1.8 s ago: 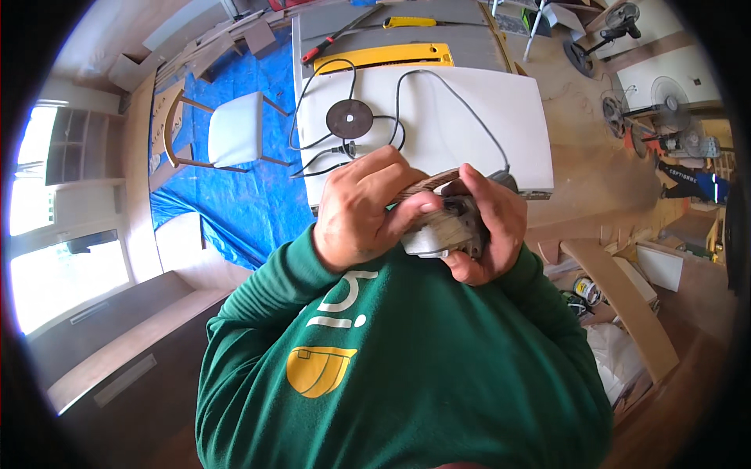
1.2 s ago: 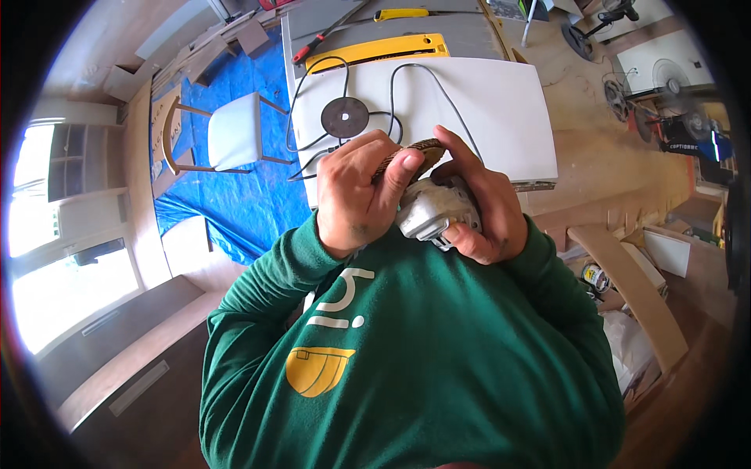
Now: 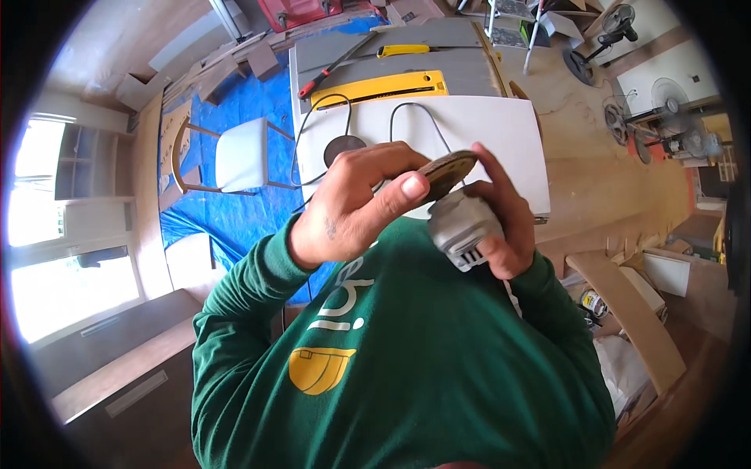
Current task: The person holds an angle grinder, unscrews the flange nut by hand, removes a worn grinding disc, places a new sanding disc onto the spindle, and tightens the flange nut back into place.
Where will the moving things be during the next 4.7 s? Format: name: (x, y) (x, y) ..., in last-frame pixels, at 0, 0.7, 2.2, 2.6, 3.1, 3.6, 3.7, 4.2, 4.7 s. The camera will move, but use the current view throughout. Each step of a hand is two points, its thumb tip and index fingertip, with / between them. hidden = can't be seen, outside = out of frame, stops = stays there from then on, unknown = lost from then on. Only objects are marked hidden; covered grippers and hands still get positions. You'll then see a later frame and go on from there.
gray angle grinder with yellow label: (464, 227) (542, 202) (516, 235) (519, 236) (521, 241) (521, 221) (521, 218) (521, 203) (563, 215)
tan flap sanding disc with yellow back: (441, 176) (551, 131) (538, 192) (611, 171) (611, 182) (542, 284) (518, 332) (534, 123) (599, 165)
left hand: (438, 188)/(430, 177) (546, 217)/(541, 117) (561, 224)/(598, 148) (581, 168)/(588, 99) (596, 181)/(612, 131) (551, 332)/(609, 272) (508, 363)/(565, 338) (388, 126)/(370, 61) (345, 152)/(329, 145)
right hand: (478, 244)/(477, 145) (613, 183)/(537, 87) (589, 180)/(508, 108) (606, 166)/(563, 101) (601, 171)/(558, 196) (638, 180)/(591, 136) (639, 202)/(593, 149) (587, 212)/(578, 148) (628, 216)/(592, 176)

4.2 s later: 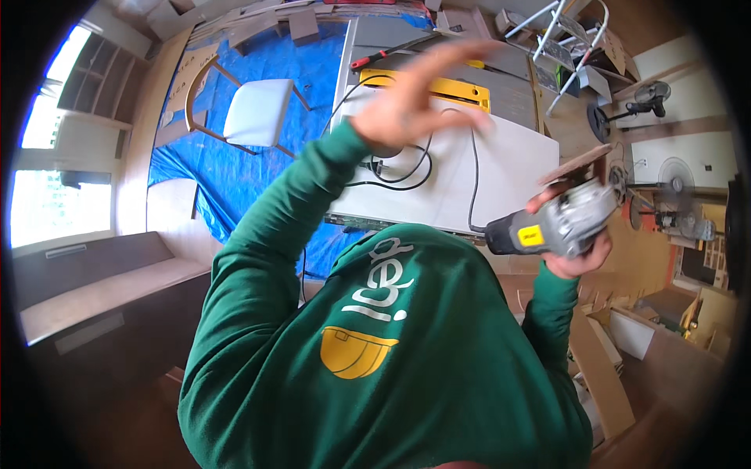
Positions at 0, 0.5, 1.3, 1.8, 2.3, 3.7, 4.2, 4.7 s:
gray angle grinder with yellow label: (547, 229) (569, 250) (571, 159) (531, 128) (539, 174) (664, 273) (626, 370) (622, 327)
tan flap sanding disc with yellow back: (577, 164) (610, 215) (579, 118) (532, 87) (544, 117) (688, 270) (660, 353) (642, 297)
dark brown worn grinding disc: (385, 149) (385, 134) (321, 310) (354, 423) hidden hidden hidden hidden
black power cord with plug: (373, 166) (373, 166) (373, 166) (373, 166) (373, 166) (170, 266) (278, 172) (600, 256)
left hand: (472, 124)/(471, 60) (381, 136)/(366, 123) (310, 322)/(304, 315) (358, 434)/(356, 434) (320, 358)/(307, 358) (197, 276)/(196, 263) (277, 172)/(276, 183) (590, 295)/(585, 272)
right hand: (602, 251)/(606, 197) (624, 266)/(603, 223) (607, 136)/(571, 126) (568, 96)/(529, 94) (588, 137)/(546, 126) (683, 297)/(684, 269) (655, 381)/(652, 358) (646, 324)/(637, 307)

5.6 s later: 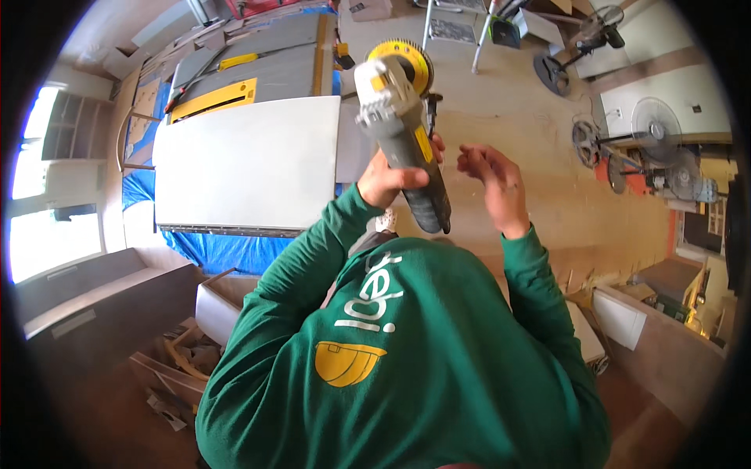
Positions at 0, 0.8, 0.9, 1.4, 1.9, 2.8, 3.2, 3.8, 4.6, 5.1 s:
gray angle grinder with yellow label: (405, 141) (492, 99) (501, 103) (444, 79) (404, 72) (393, 69) (391, 72) (400, 77) (401, 83) (403, 83)
tan flap sanding disc with yellow back: (400, 67) (479, 53) (487, 55) (430, 38) hidden hidden hidden hidden hidden hidden
black power cord with plug: (433, 106) (469, 83) (471, 81) (483, 106) (458, 155) (424, 146) (420, 154) (431, 153) (447, 147) (442, 147)
left hand: (421, 179)/(438, 153) (513, 122)/(501, 112) (521, 129)/(506, 111) (463, 95)/(451, 86) (415, 77)/(409, 79) (376, 70)/(395, 81) (379, 69)/(394, 79) (384, 64)/(398, 75) (385, 69)/(396, 78) (388, 69)/(396, 78)
right hand: (472, 154)/(461, 150) (497, 102)/(477, 105) (498, 102)/(478, 102) (486, 115)/(486, 116) (454, 159)/(461, 164) (423, 150)/(423, 150) (424, 157)/(423, 160) (431, 155)/(433, 156) (447, 147)/(451, 150) (442, 147)/(446, 149)

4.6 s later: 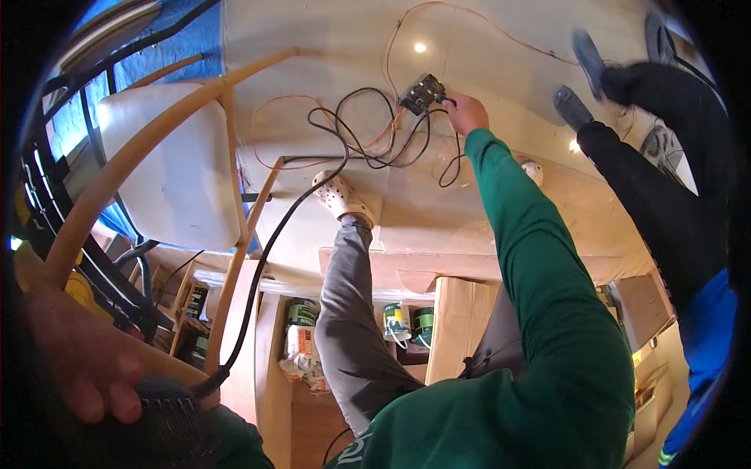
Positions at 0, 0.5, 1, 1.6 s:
black power cord with plug: (445, 102) (436, 94) (430, 95) (429, 91)
right hand: (446, 101)/(453, 105) (436, 94)/(444, 97) (433, 95)/(437, 96) (426, 88)/(433, 88)

